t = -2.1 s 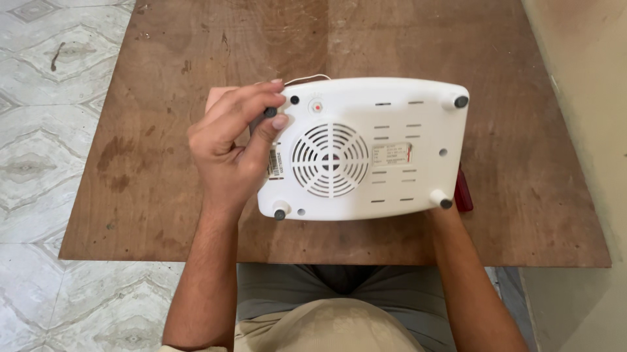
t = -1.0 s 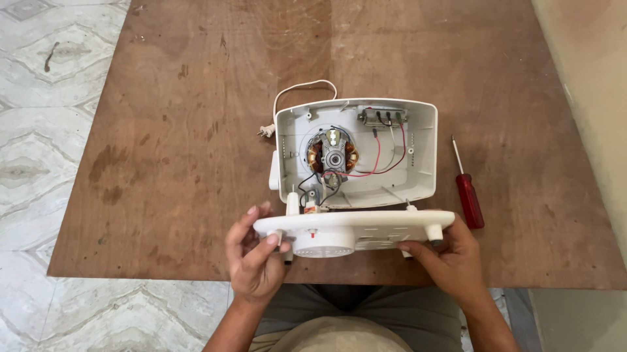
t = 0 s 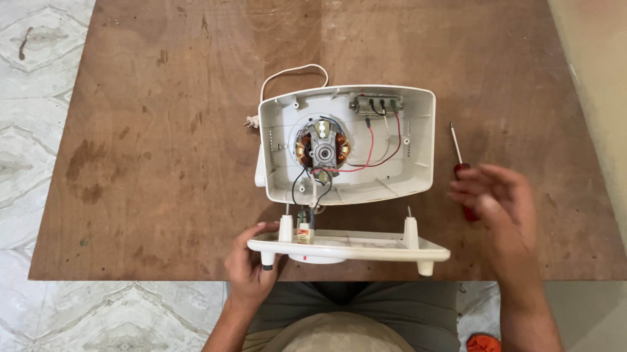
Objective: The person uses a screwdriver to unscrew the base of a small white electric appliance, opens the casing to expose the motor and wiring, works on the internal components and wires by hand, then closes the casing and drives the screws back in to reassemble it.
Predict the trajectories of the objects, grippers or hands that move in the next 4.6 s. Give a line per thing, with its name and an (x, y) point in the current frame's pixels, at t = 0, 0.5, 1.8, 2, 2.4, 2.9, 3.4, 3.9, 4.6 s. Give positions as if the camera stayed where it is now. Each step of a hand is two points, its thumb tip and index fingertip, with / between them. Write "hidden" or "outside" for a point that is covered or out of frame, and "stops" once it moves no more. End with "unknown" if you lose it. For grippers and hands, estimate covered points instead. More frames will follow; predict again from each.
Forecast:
white vented base cover: (350, 247) (349, 246) (346, 230) (352, 226) (356, 241) stops
white appliance housing with motor and cord: (347, 146) (348, 147) (361, 131) (365, 137) stops
left hand: (279, 246)/(262, 223) (277, 248)/(269, 229) (273, 238)/(269, 217) (267, 249)/(269, 221) (271, 255)/(273, 227) (267, 247)/(281, 222) (275, 247)/(284, 220) (308, 305)/(299, 303) (289, 350)/(287, 340)
right hand: (484, 199)/(482, 167) (405, 121)/(395, 120) (424, 139)/(435, 98) (430, 144)/(435, 108) (441, 166)/(465, 114) (428, 257)/(443, 204) (399, 276)/(422, 215) (399, 265)/(408, 220) (400, 267)/(419, 220)

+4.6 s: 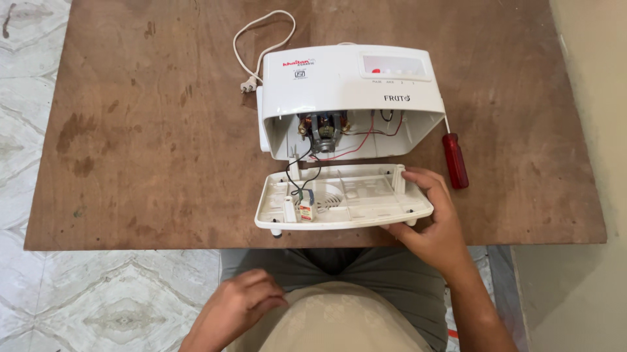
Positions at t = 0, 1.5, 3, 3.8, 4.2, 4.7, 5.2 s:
white vented base cover: (344, 197) (359, 187) (360, 188) (347, 192) (346, 192) (336, 186) (332, 191)
left hand: (280, 303)/(278, 294) (331, 211)/(329, 210) (320, 212)/(276, 194) (310, 213)/(284, 208) (310, 216)/(283, 211) (307, 220)/(281, 211) (308, 222)/(281, 217)
right hand: (386, 221)/(404, 174) (385, 209)/(392, 200) (437, 186)/(440, 177) (410, 190)/(405, 184) (326, 204)/(327, 181) (314, 184)/(317, 181) (357, 176)/(354, 164)

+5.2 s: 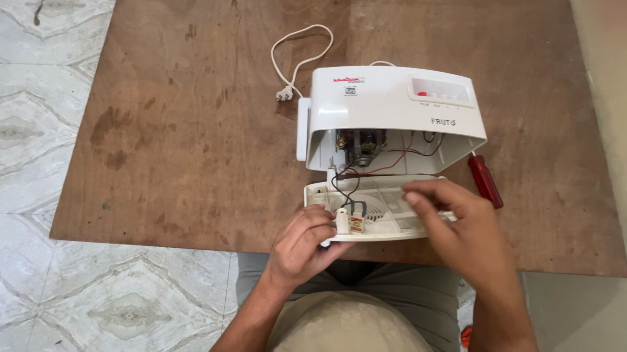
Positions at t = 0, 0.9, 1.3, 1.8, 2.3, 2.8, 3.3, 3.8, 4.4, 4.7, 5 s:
white vented base cover: (382, 209) (392, 219) (394, 220) (390, 215) (384, 209) (388, 210) (391, 214) (395, 213) (387, 214) (388, 207) (390, 199)
left hand: (354, 238)/(331, 231) (344, 249)/(325, 249) (346, 252)/(328, 246) (342, 243)/(329, 228) (345, 237)/(326, 202) (349, 235)/(328, 213) (351, 232)/(332, 221) (356, 233)/(328, 219) (348, 231)/(321, 208) (327, 226)/(308, 188) (326, 230)/(308, 187)
right hand: (410, 198)/(406, 185) (388, 269)/(394, 257) (385, 270)/(391, 254) (356, 253)/(355, 228) (383, 249)/(388, 210) (437, 234)/(456, 192) (434, 253)/(449, 216) (482, 230)/(449, 184) (440, 224)/(442, 189) (438, 215)/(443, 187) (436, 205)/(442, 187)

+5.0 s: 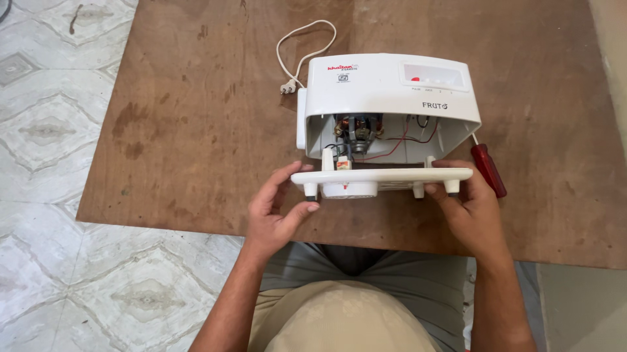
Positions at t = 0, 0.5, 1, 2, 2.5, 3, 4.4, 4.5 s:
white vented base cover: (381, 178) (378, 182) (377, 181) (381, 187) (400, 194) (397, 199) stops
left hand: (317, 207)/(300, 165) (310, 206)/(297, 172) (314, 207)/(300, 175) (318, 210)/(307, 177) (332, 229)/(322, 212) (332, 238)/(327, 222) (332, 236)/(331, 222) (332, 235)/(335, 219)
right hand: (429, 185)/(435, 168) (426, 193)/(434, 169) (449, 195)/(469, 201) (454, 202)/(449, 182) (460, 219)/(480, 183) (458, 233)/(468, 217) (456, 235)/(463, 221) (456, 235)/(462, 220)

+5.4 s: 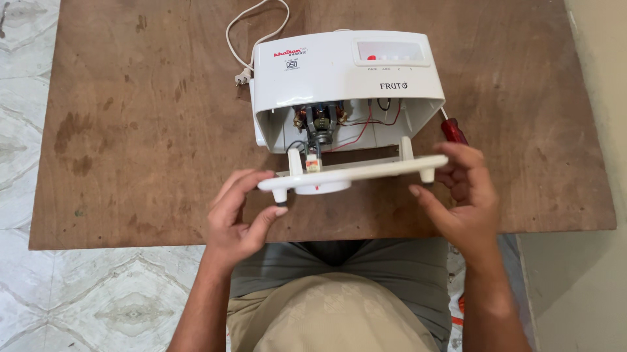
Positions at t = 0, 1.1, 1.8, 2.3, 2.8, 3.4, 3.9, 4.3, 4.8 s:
white vented base cover: (353, 173) (347, 163) (340, 155) (333, 158) (335, 163) (335, 168) (350, 179) stops
left hand: (283, 206)/(270, 175) (281, 196)/(268, 164) (275, 187)/(260, 153) (270, 193)/(253, 159) (275, 200)/(255, 166) (275, 200)/(256, 164) (289, 222)/(273, 170) (295, 228)/(275, 175) (289, 217)/(272, 174)
right hand: (415, 189)/(443, 148) (307, 199)/(303, 190) (284, 188)/(287, 186) (365, 198)/(368, 192) (418, 155)/(424, 149) (417, 175)/(442, 145) (418, 182)/(418, 161) (427, 186)/(426, 158) (412, 128)/(432, 81)

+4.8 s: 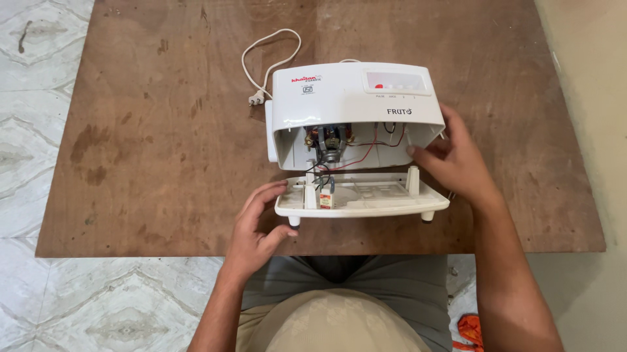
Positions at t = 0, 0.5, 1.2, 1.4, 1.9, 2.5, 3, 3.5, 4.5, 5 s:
white vented base cover: (361, 197) (358, 198) (357, 208) (357, 212) (356, 217) (354, 220) (355, 215) (353, 208) stops
left hand: (299, 228)/(285, 187) (296, 228)/(284, 187) (296, 249)/(282, 202) (298, 253)/(281, 205) (298, 260)/(280, 210) (302, 279)/(284, 216) (319, 253)/(306, 224) (321, 249)/(304, 216) (318, 241)/(301, 210) (316, 241)/(299, 212)
right hand: (417, 149)/(435, 106) (422, 122)/(423, 83) (415, 139)/(432, 96) (414, 137)/(423, 99) (437, 182)/(450, 163) (437, 192)/(444, 182) (347, 218)/(343, 212) (326, 206)/(328, 207) (325, 197)/(329, 200) (324, 198)/(327, 199)

